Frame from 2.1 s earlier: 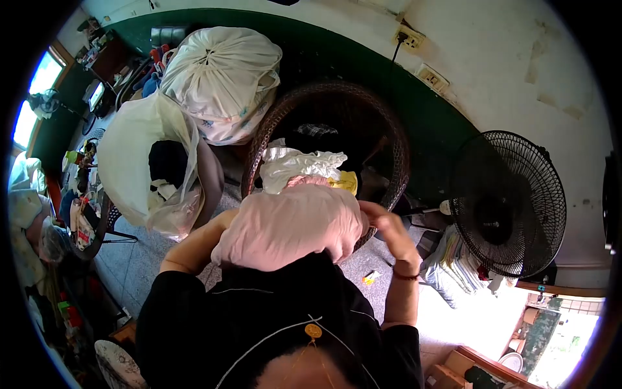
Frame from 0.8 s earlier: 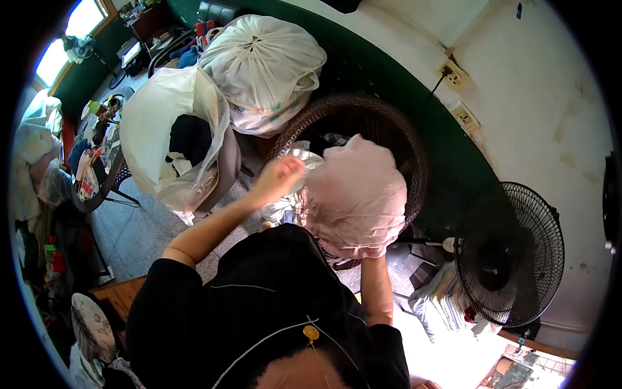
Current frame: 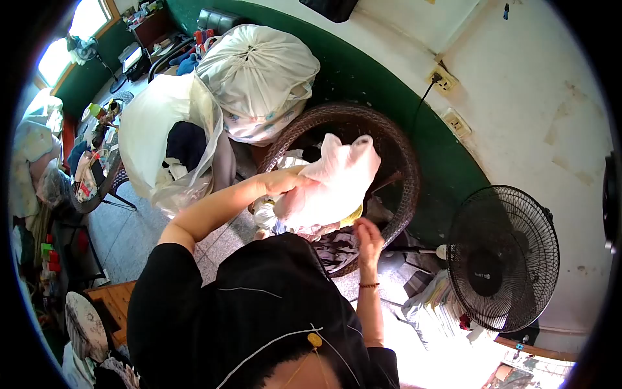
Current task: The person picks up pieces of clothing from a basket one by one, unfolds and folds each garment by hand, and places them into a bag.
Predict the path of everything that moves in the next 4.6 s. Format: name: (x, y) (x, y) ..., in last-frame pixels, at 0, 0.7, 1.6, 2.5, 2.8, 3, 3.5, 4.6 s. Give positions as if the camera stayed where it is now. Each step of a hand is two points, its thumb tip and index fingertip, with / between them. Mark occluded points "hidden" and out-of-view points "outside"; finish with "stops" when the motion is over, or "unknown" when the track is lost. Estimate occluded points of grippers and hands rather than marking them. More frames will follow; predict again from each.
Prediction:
plain pale pink garment: (328, 187) (255, 243) (169, 168) (174, 174) stops
pink T-shirt with girl print: (316, 231) (316, 231) (316, 231) (316, 231) (316, 231) (316, 231) (316, 231) (340, 165)
translucent white plastic bag: (167, 144) (167, 144) (148, 145) (164, 133) stops
crumpled white garment: (290, 165) (290, 165) (290, 165) (283, 160) (299, 167) (301, 167) (303, 169) (296, 172)
left hand: (314, 182)/(325, 171) (251, 246)/(249, 229) (146, 200)/(145, 195) (171, 171)/(172, 161) (220, 180)/(222, 170) (234, 184)/(235, 176) (253, 190)/(254, 183) (331, 177)/(332, 153)
right hand: (358, 227)/(356, 221) (270, 253)/(260, 229) (156, 157)/(159, 156) (295, 164)/(300, 160) (324, 174)/(329, 167) (329, 174)/(331, 172) (338, 177)/(339, 175) (351, 160)/(344, 159)

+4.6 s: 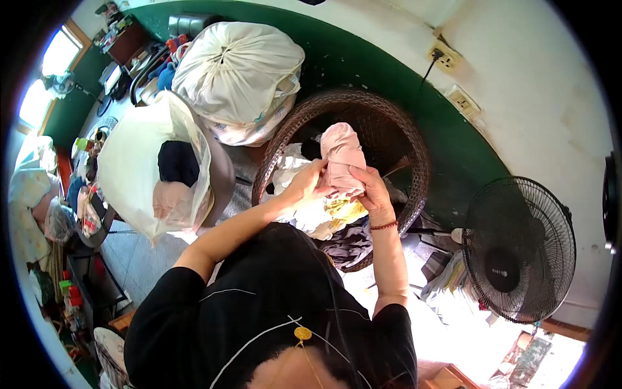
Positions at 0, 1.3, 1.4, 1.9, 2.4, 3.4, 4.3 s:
pink T-shirt with girl print: (342, 160) (385, 163) (399, 163) (384, 103) (382, 91) (330, 183) (336, 180)
left hand: (333, 190)/(330, 161) (353, 176)/(375, 151) (361, 177)/(378, 160) (345, 2)/(349, 6) outside (312, 162)/(311, 162) (342, 208)/(341, 209)
right hand: (353, 170)/(345, 168) (425, 123)/(415, 105) (442, 122)/(434, 102) (504, 164)/(499, 146) (514, 135)/(509, 128) (366, 214)/(366, 214) (323, 215)/(323, 210)

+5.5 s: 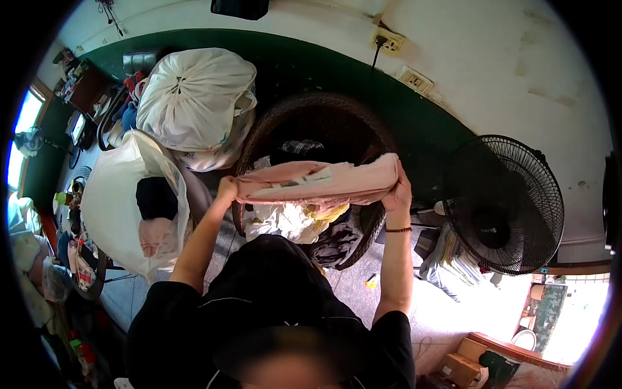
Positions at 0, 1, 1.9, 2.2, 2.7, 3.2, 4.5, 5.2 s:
pink T-shirt with girl print: (316, 183) (304, 184) (305, 155) (331, 145) (332, 184) (251, 183) (344, 145) (294, 196)
left hand: (236, 178)/(239, 178) (337, 149)/(348, 149) (240, 124)/(249, 108) (288, 185)/(294, 166) (278, 169)/(267, 175) (310, 134)/(336, 114) (328, 52)/(329, 55) (253, 214)/(252, 206)
right hand: (398, 162)/(387, 155) (337, 169)/(329, 169) (424, 98)/(402, 91) (454, 25)/(433, 17) (481, 99)/(471, 93) (316, 164)/(305, 159) (500, 126)/(500, 123) (297, 246)/(299, 246)

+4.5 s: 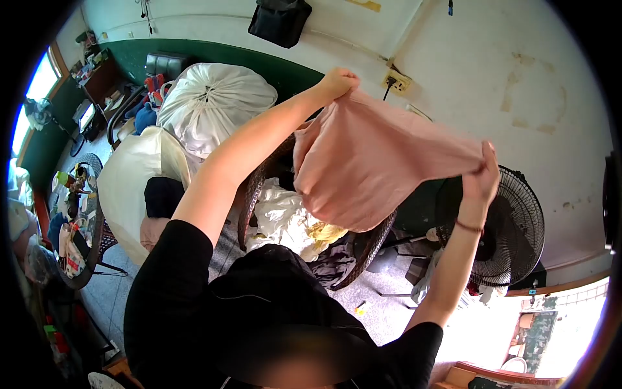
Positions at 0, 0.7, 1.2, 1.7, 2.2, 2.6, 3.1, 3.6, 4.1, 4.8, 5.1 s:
pink T-shirt with girl print: (364, 160) (302, 212) (292, 203) (294, 206) (294, 206) (295, 210) (296, 195) (302, 129) (304, 122) (294, 106) (286, 114)
left hand: (357, 87)/(357, 89) (262, 225)/(262, 218) (257, 230)/(255, 223) (253, 230)/(251, 232) (258, 233)/(251, 226) (260, 242)/(256, 240) (256, 209)/(255, 210) (243, 62)/(248, 58) (241, 16)/(246, 16) outside outside/(238, 4)
right hand: (482, 147)/(482, 145) (301, 259)/(302, 260) (294, 182)/(290, 176) (295, 179)/(294, 177) (297, 179)/(293, 177) (297, 177)/(295, 173) (317, 156)/(317, 153) (381, 148)/(376, 146) (395, 145)/(393, 137) (411, 132)/(408, 119) (398, 131)/(398, 130)

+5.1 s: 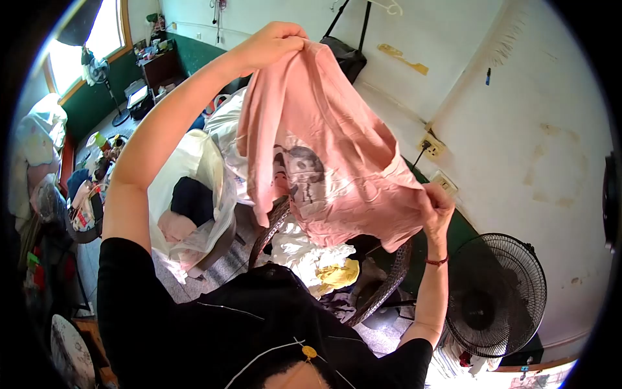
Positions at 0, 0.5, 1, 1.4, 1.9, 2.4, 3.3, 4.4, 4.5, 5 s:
pink T-shirt with girl print: (326, 156) (327, 168) (329, 158) (332, 152) (327, 149) (333, 172) (344, 200) (352, 223) (349, 231) (327, 218)
left hand: (301, 42)/(306, 49) (294, 85)/(288, 88) (305, 78)/(298, 80) (312, 66)/(306, 67) (309, 71)/(304, 69) (292, 106)/(289, 97) (303, 120)/(304, 119) (393, 189)/(400, 188) (394, 199)/(400, 197) (359, 191)/(359, 189)
right hand: (419, 191)/(420, 190) (448, 168)/(445, 168) (447, 172)/(446, 171) (443, 172)/(441, 170) (442, 172)/(439, 171) (426, 189)/(428, 188) (434, 200)/(426, 201) (404, 179)/(400, 171) (383, 176)/(381, 165) (382, 189)/(379, 175)

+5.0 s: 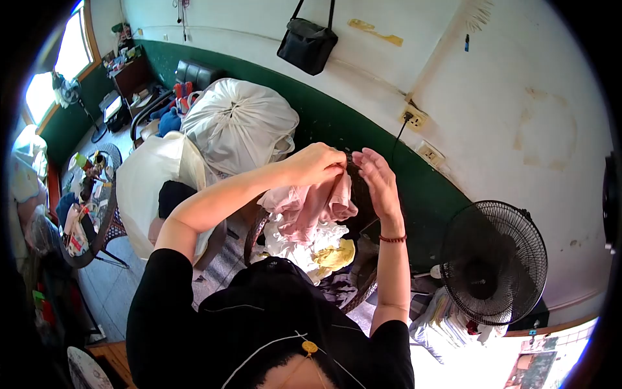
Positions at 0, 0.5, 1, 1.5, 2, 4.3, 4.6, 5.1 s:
pink T-shirt with girl print: (311, 204) (302, 218) (334, 206) (312, 293) (329, 295) (260, 222) (226, 215) (168, 211)
translucent white plastic bag: (160, 190) (160, 190) (160, 190) (160, 190) (160, 190) (160, 190) (160, 190) (148, 209)
left hand: (341, 172)/(341, 170) (318, 186)/(322, 177) (303, 178)/(311, 169) (271, 270)/(289, 264) (304, 259)/(311, 252) (236, 205)/(247, 203) (207, 202)/(223, 198) (162, 268)/(160, 267)
right hand: (365, 167)/(360, 152) (350, 180)/(346, 181) (379, 174)/(382, 174) (308, 266)/(291, 262) (335, 236)/(317, 236) (307, 205)/(291, 210) (240, 218)/(234, 208) (166, 204)/(164, 203)

